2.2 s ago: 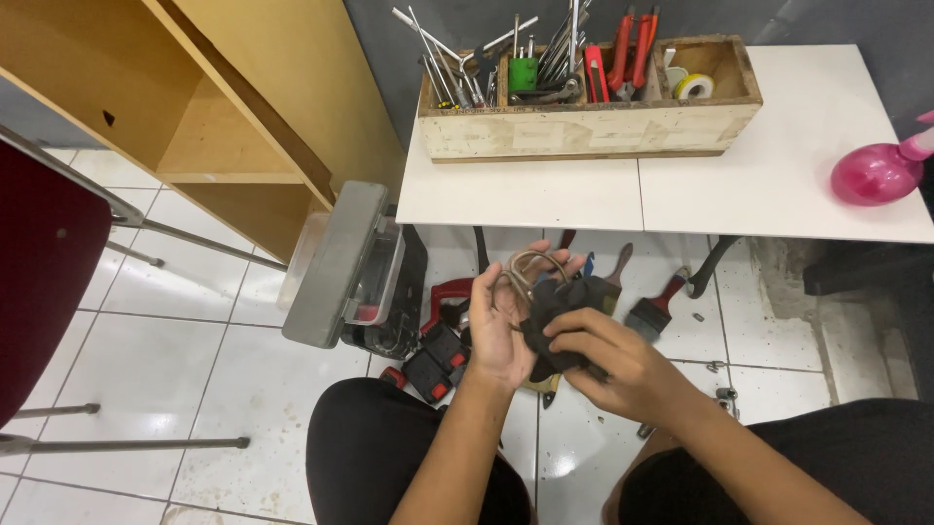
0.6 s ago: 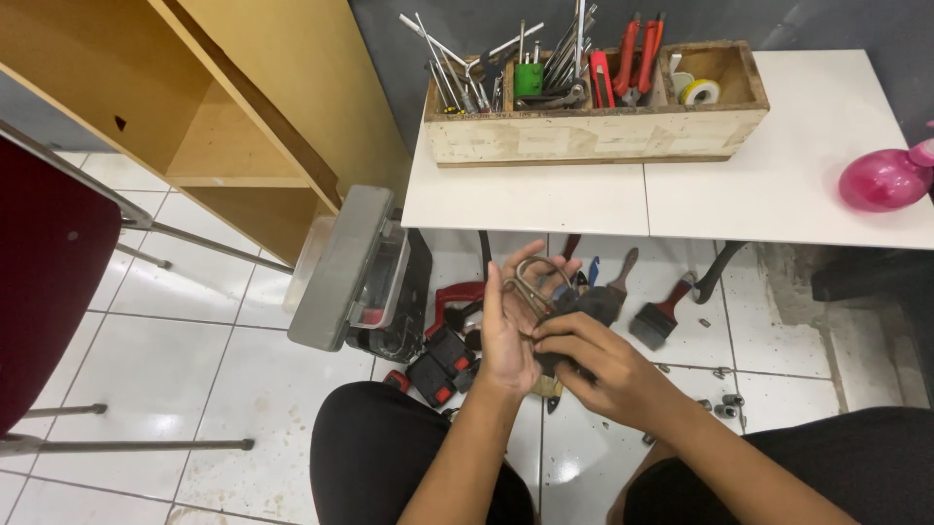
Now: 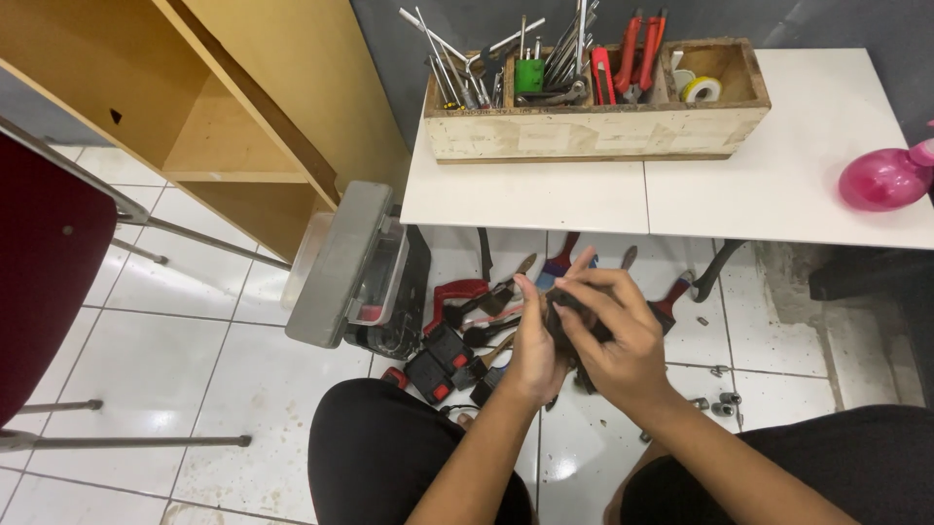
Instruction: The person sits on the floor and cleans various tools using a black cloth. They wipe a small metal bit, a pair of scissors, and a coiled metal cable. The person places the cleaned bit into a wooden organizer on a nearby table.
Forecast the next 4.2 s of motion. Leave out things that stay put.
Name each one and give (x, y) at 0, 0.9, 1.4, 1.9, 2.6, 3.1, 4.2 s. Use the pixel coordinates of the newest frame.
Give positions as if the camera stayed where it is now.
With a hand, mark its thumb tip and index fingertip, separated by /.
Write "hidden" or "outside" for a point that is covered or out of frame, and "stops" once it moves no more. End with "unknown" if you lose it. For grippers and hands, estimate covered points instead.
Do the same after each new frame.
metal scissors: (550, 314) (554, 285) (534, 307) (548, 317) (521, 300) (558, 328) (538, 314)
black cloth: (576, 324) (566, 317) (573, 310) (582, 352) (562, 306) (585, 341) (568, 351)
left hand: (508, 273)/(589, 252) (535, 265)/(579, 269) (498, 257)/(553, 267) (521, 269)/(595, 254) (484, 265)/(535, 250) (542, 279)/(576, 274) (510, 267)/(588, 274)
right hand: (562, 302)/(559, 278) (555, 332)/(552, 312) (563, 360)/(546, 351) (569, 304)/(564, 290) (553, 358)/(534, 357) (576, 300)/(569, 287) (548, 328)/(543, 312)

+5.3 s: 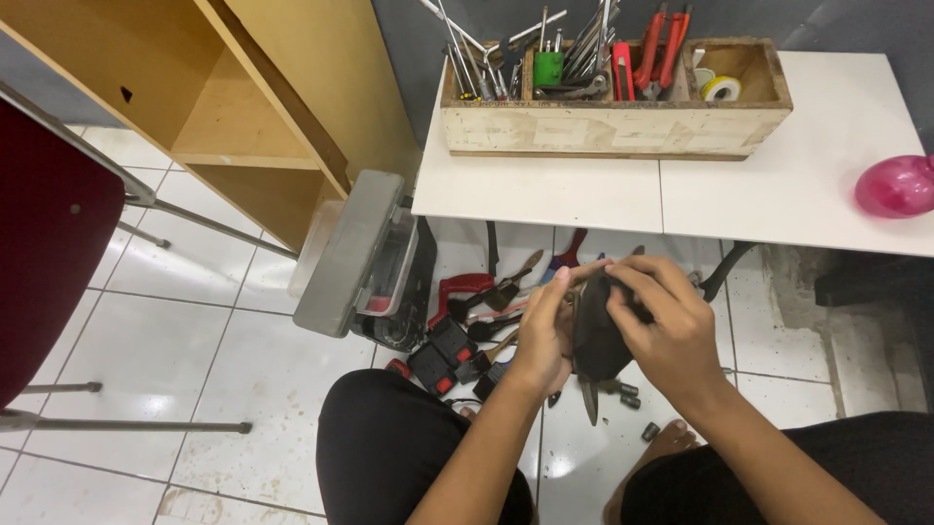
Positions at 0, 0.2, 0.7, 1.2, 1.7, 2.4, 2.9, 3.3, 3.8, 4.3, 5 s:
metal scissors: (571, 332) (566, 333) (542, 302) (563, 318) (561, 299) (563, 317) (567, 332) (567, 327) (577, 335) (554, 303) (573, 336)
black cloth: (598, 330) (593, 335) (572, 323) (585, 344) (592, 308) (585, 334) (585, 325) (584, 332) (586, 329) (586, 319) (607, 336)
left hand: (565, 262)/(606, 261) (552, 266)/(595, 266) (497, 250)/(551, 258) (555, 266)/(589, 278) (531, 255)/(582, 266) (546, 263)/(590, 269) (547, 262)/(594, 269) (554, 271)/(596, 276) (566, 271)/(610, 286) (529, 260)/(574, 264) (579, 278)/(598, 283)
right hand: (615, 282)/(610, 268) (613, 290)/(606, 275) (572, 344)/(565, 334) (584, 310)/(578, 295) (563, 348)/(554, 337) (570, 321)/(564, 307) (571, 327)/(562, 314) (578, 318)/(575, 304) (587, 325)/(580, 309) (572, 351)/(564, 337) (606, 284)/(607, 269)

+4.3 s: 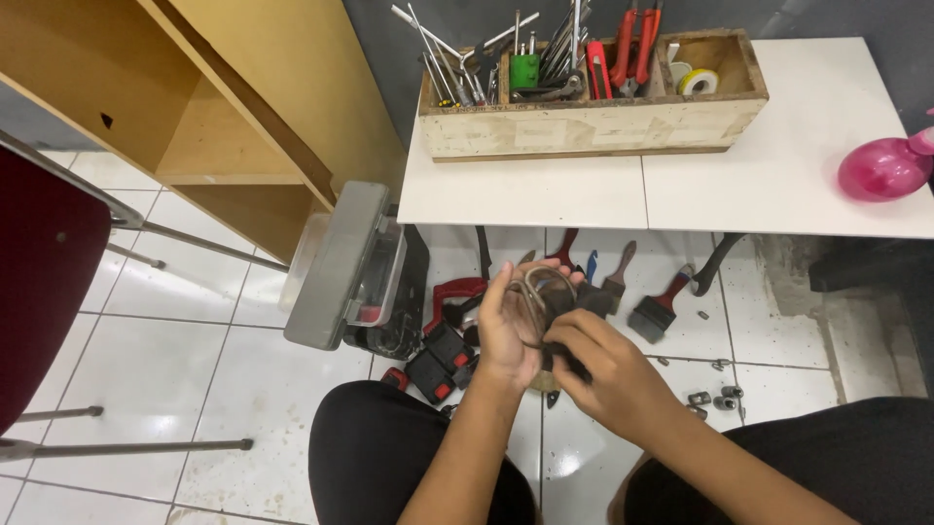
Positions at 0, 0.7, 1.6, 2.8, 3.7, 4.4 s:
metal scissors: (537, 306) (558, 337) (526, 307) (520, 299) (519, 288) (581, 307)
black cloth: (569, 321) (587, 337) (556, 352) (590, 338) (602, 320) (665, 265)
left hand: (510, 264)/(555, 266) (562, 280)/(581, 283) (484, 254)/(514, 257) (469, 239)/(479, 277) (454, 241)/(470, 279) (567, 290)/(569, 303)
right hand: (557, 353)/(547, 339) (583, 285)/(582, 270) (558, 338)/(559, 314) (583, 347)/(575, 316) (612, 332)/(597, 286) (676, 248)/(696, 225)

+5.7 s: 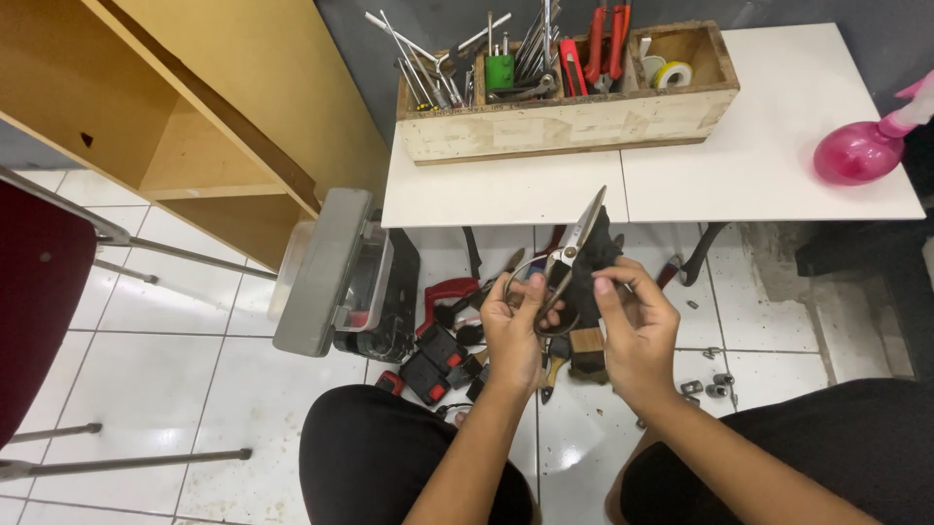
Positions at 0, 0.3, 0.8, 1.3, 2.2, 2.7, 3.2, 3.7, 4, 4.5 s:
metal scissors: (563, 265) (550, 260) (542, 260) (543, 257) (542, 264) (500, 300) (506, 303) (478, 298) (488, 303) (487, 311)
black cloth: (593, 270) (579, 273) (577, 286) (574, 281) (587, 268) (562, 287) (571, 290) (547, 343) (554, 325) (583, 299)
left hand: (539, 271)/(533, 294) (525, 270)/(523, 293) (515, 268)/(516, 294) (519, 268)/(516, 295) (534, 259)/(534, 297) (484, 259)/(500, 298) (483, 264)/(500, 296) (446, 262)/(451, 288) (470, 256)/(469, 300) (507, 272)/(506, 255)
right hand: (605, 279)/(597, 279) (568, 295)/(604, 263) (563, 317)/(596, 305) (563, 306)/(594, 294) (581, 300)/(609, 278) (567, 323)/(586, 303) (572, 320)/(594, 315) (553, 351)/(571, 348) (544, 346)/(567, 351) (606, 295)/(622, 282)

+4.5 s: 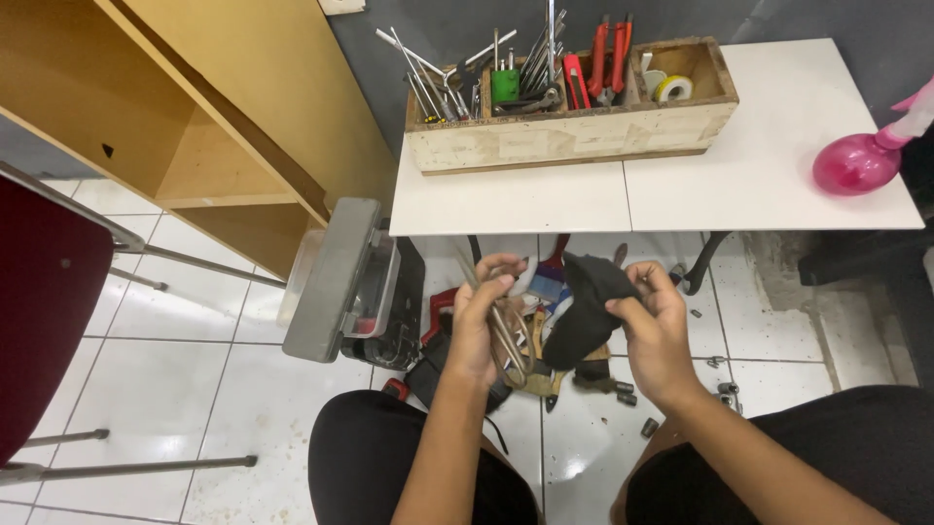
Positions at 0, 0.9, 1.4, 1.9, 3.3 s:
metal scissors: (493, 318) (537, 329) (530, 329) (534, 330) (499, 305)
black cloth: (587, 306) (568, 285) stops
pink spray bottle: (864, 157) (864, 157) (864, 157) (863, 154) (614, 461)
left hand: (512, 280)/(511, 264) (558, 311)/(565, 309) (544, 295)/(543, 293) (520, 293)/(524, 295) (431, 267)/(516, 278)
right hand: (609, 303)/(624, 289) (625, 290)/(630, 264) (864, 190)/outside (872, 117)/(903, 106) (587, 446)/(560, 403)

